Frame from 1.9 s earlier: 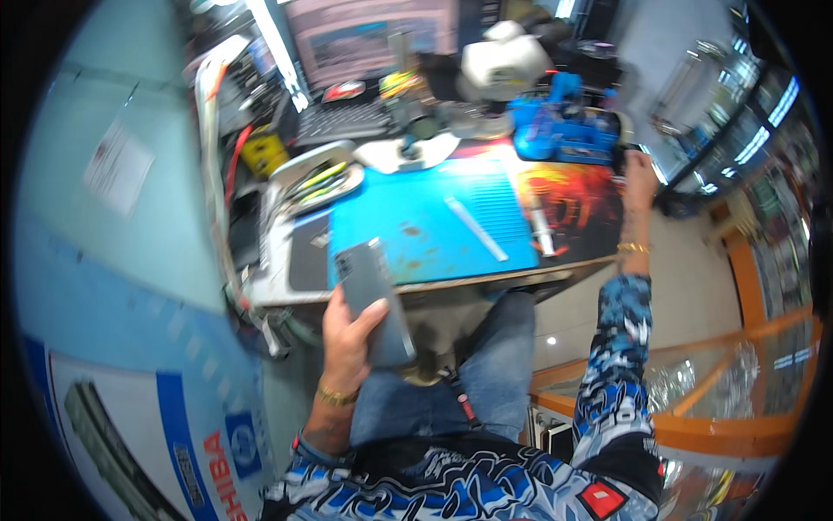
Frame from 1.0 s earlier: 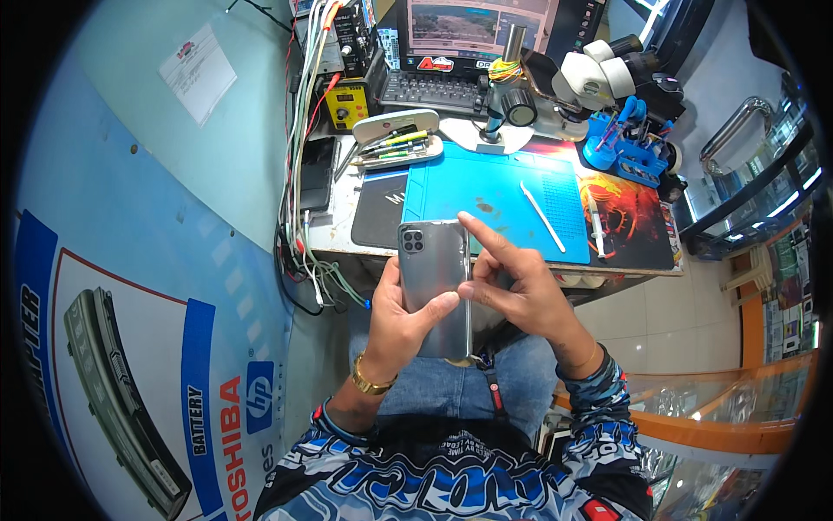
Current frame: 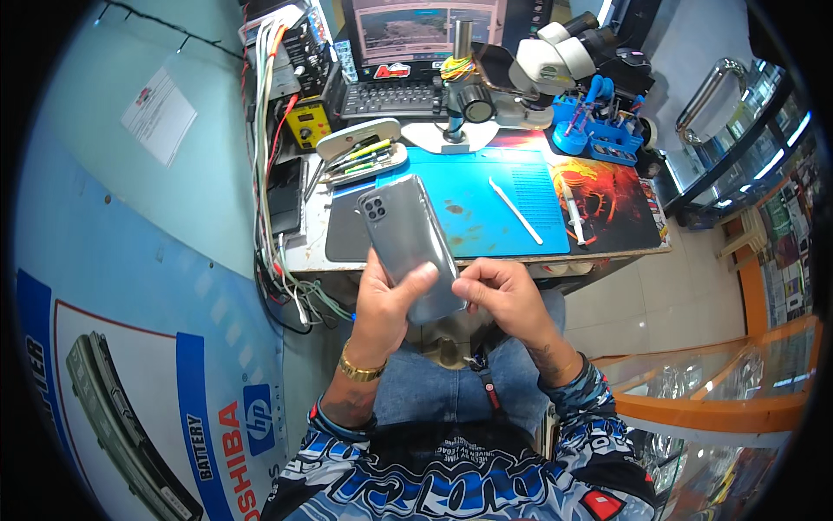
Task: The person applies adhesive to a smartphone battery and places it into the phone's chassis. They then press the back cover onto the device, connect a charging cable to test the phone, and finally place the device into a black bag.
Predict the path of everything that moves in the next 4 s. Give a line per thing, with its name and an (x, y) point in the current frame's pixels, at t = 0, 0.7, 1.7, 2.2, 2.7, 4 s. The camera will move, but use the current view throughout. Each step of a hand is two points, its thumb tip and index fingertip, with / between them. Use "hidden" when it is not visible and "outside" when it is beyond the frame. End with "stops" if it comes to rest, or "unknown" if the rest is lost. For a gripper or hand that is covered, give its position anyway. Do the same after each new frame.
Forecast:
gray smartphone: (410, 247) (449, 228) (389, 246) (407, 244) (383, 267) (429, 293)
left hand: (428, 264)/(418, 240) (457, 252)/(461, 244) (407, 278)/(405, 265) (420, 276)/(421, 261) (406, 304)/(404, 274) (429, 339)/(441, 304)
right hand: (457, 283)/(455, 291) (662, 156)/(665, 163) (647, 154)/(648, 160) (655, 154)/(656, 155) (441, 311)/(401, 236) (446, 345)/(447, 302)

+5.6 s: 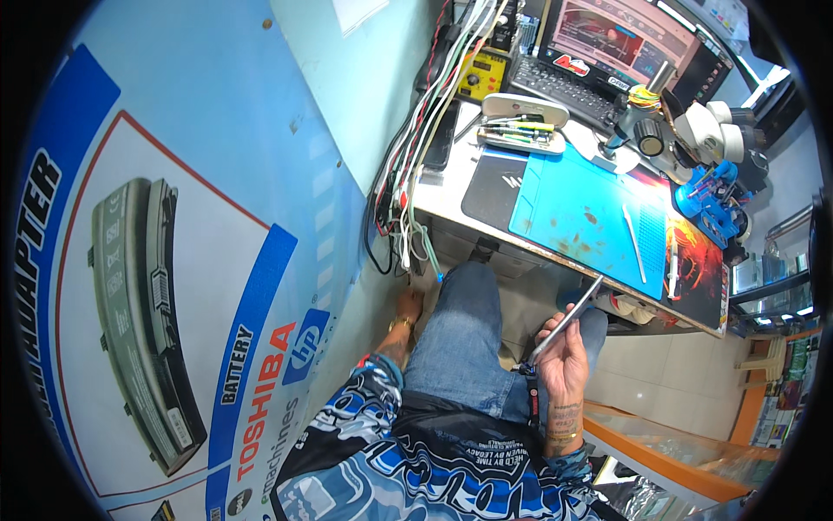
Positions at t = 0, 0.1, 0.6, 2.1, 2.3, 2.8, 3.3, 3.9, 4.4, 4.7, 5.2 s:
gray smartphone: (568, 318) (567, 307) (544, 267) (579, 288) (576, 287) (577, 287) (642, 296) (597, 230) (592, 220) stops
beige charging cable with red ends: (407, 234) (401, 244) (406, 248) (421, 268) (422, 270) (420, 272) (427, 285) (429, 275) (440, 278) (446, 276) (451, 278)
left hand: (420, 290)/(418, 292) (410, 325)/(407, 326) (376, 335)/(370, 327) (507, 338)/(513, 358) (509, 338)/(516, 359) (512, 341)/(520, 354) (441, 296)/(438, 290) (408, 268)/(429, 263) (439, 289)/(449, 285) (454, 291)/(459, 298) (452, 274)/(470, 289)
right hand: (577, 322)/(570, 306) (576, 313)/(570, 303) (555, 278)/(557, 255) (591, 300)/(593, 270) (589, 299)/(587, 268) (584, 302)/(582, 273) (665, 302)/(644, 278) (636, 223)/(591, 211) (630, 209)/(589, 206) (635, 210)/(594, 209) (637, 209)/(596, 209)

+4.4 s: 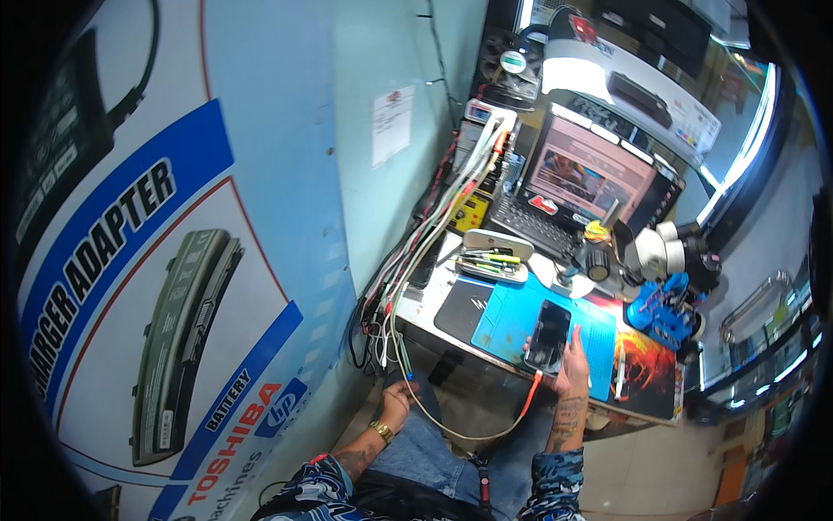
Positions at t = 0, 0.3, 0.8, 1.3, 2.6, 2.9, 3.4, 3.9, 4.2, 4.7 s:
gray smartphone: (548, 337) (551, 337) (551, 338) (550, 338) (567, 346) stops
left hand: (406, 389)/(416, 387) (419, 393)/(424, 399) (420, 378)/(434, 392) (426, 384)/(438, 383) (423, 388)/(433, 386) (418, 392)/(422, 396) (418, 392)/(421, 397) (424, 390)/(430, 394) (424, 387)/(432, 385) (415, 383)/(427, 381)
right hand: (582, 327)/(546, 325) (587, 327)/(551, 328) (588, 326)/(552, 328) (588, 328)/(554, 328) (594, 336)/(567, 331) stops

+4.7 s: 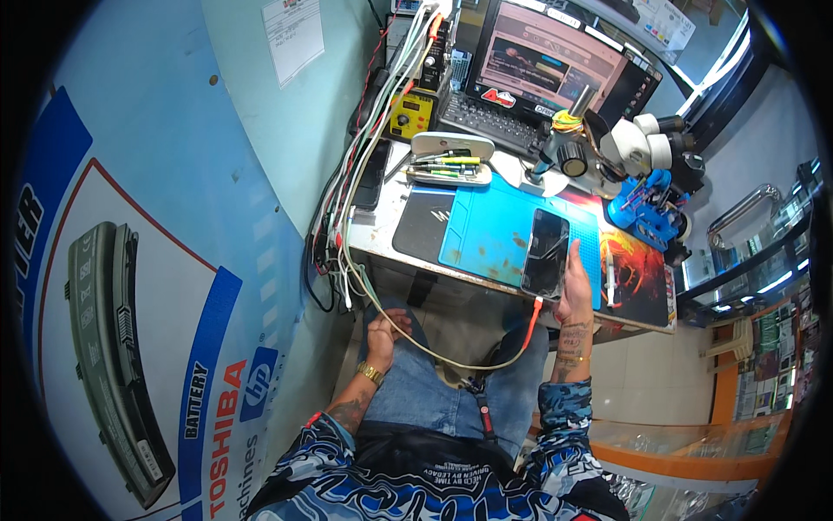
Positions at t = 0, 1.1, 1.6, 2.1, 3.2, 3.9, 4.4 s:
gray smartphone: (545, 254) (529, 257) stops
beige charging cable with red ends: (384, 315) (368, 314) (397, 315) (371, 298) (379, 299) stops
left hand: (390, 315)/(402, 310) (363, 322)/(377, 302) (392, 334)/(411, 321) (371, 320)/(385, 307) (377, 336)/(391, 316) stops
right hand: (577, 242)/(547, 236) (544, 237)/(537, 244) (489, 52)/(481, 60) (443, 22)/(441, 21) (444, 12)/(455, 23) (449, 11)/(450, 25) (451, 13)/(455, 25)

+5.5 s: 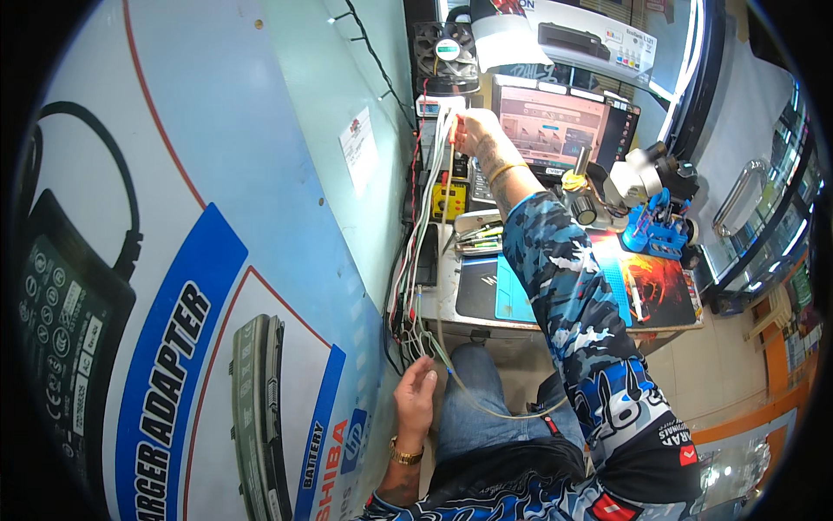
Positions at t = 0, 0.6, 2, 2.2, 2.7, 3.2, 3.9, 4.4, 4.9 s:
beige charging cable with red ends: (440, 339) (457, 327) (450, 320) (450, 321) (453, 318) (454, 314) (501, 323) (554, 293) (630, 331)
left hand: (428, 371)/(430, 359) (463, 104)/(439, 99) (450, 103)/(426, 112) (450, 104)/(427, 112) (451, 106)/(426, 111) (452, 106)/(424, 113) (477, 164)/(471, 156) (541, 278)/(541, 273) (622, 313)/(617, 314)
right hand: (457, 111)/(451, 115) (445, 115)/(445, 124) (448, 110)/(435, 116) (450, 109)/(437, 116) (445, 111)/(436, 117) (446, 108)/(439, 118) (513, 209)/(501, 214) (557, 304)/(562, 288) (632, 350)/(642, 331)

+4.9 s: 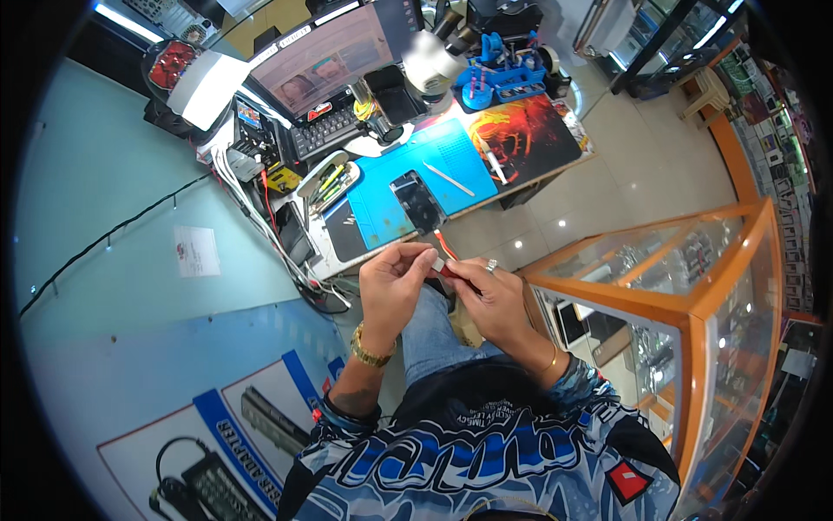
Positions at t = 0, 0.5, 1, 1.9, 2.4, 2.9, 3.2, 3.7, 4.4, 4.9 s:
gray smartphone: (418, 202) (418, 202) (411, 199) (512, 269) (608, 483) outside outside hidden outside outside
beige charging cable with red ends: (444, 266) (482, 318) (514, 319) (558, 435) outside outside (513, 494) (525, 518) outside outside
left hand: (430, 254)/(431, 250) (461, 300)/(465, 291) (434, 199)/(389, 204) (506, 283)/(514, 271) (591, 491)/(599, 489) outside outside unknown
right hand: (451, 282)/(452, 266) (494, 341)/(500, 310) (563, 359)/(569, 343) (615, 503)/(618, 497) outside outside (512, 505)/(513, 505) outside outside outside

